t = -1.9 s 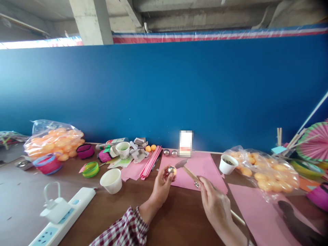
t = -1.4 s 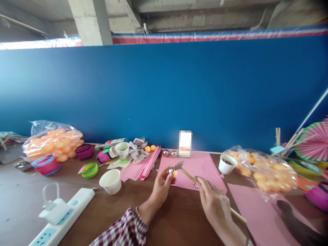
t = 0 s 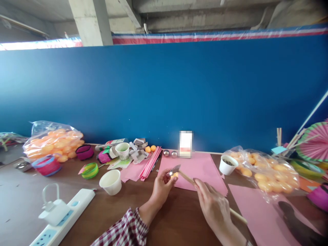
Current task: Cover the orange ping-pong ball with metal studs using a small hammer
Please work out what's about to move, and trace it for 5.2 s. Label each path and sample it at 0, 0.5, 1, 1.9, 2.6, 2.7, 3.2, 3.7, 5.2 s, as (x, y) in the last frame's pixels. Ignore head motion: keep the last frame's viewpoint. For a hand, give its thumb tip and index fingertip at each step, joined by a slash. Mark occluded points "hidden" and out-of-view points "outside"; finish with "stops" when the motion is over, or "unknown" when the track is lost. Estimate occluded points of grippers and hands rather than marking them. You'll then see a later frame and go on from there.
small wooden-handled hammer: (207, 192) (205, 193) (205, 193) (207, 191) (224, 188) (225, 188) (230, 190) (234, 194) (234, 193)
right hand: (199, 187)/(195, 180) (199, 187)/(195, 181) (199, 187)/(195, 181) (199, 187)/(195, 181) (214, 178)/(211, 174) (214, 178)/(213, 174) (217, 178)/(216, 178) (219, 180)/(221, 181) (222, 183)/(221, 178)

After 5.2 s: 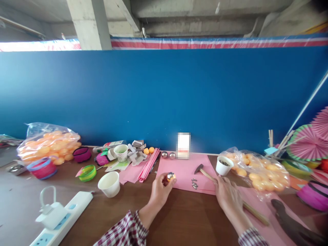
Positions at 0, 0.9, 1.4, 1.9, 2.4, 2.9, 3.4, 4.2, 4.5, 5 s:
right hand: (218, 183)/(217, 179) (206, 181)/(198, 175) (200, 181)/(196, 181) (196, 186)/(196, 181) (196, 185)/(191, 179) (196, 184)/(191, 184) (208, 183)/(202, 183) (205, 184)/(201, 182) (203, 184)/(200, 186) (205, 185)/(205, 187)

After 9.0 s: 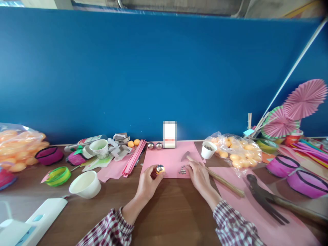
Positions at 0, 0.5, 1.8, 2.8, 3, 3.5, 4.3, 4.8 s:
orange ping-pong ball with metal studs: (160, 169) (160, 170) (160, 170) (165, 173) (164, 173) (162, 174) (158, 177) (160, 171)
left hand: (164, 172)/(161, 167) (164, 172)/(161, 167) (164, 173)/(162, 167) (166, 177)/(167, 165) (165, 177)/(167, 166) (164, 178)/(165, 167) (164, 176)/(163, 175) (162, 174)/(161, 163)
right hand: (188, 166)/(187, 169) (190, 165)/(187, 164) (183, 169)/(181, 165) (181, 173)/(180, 171) (180, 173)/(175, 170) (180, 170)/(178, 165) (184, 165)/(182, 162) (183, 167)/(180, 167)

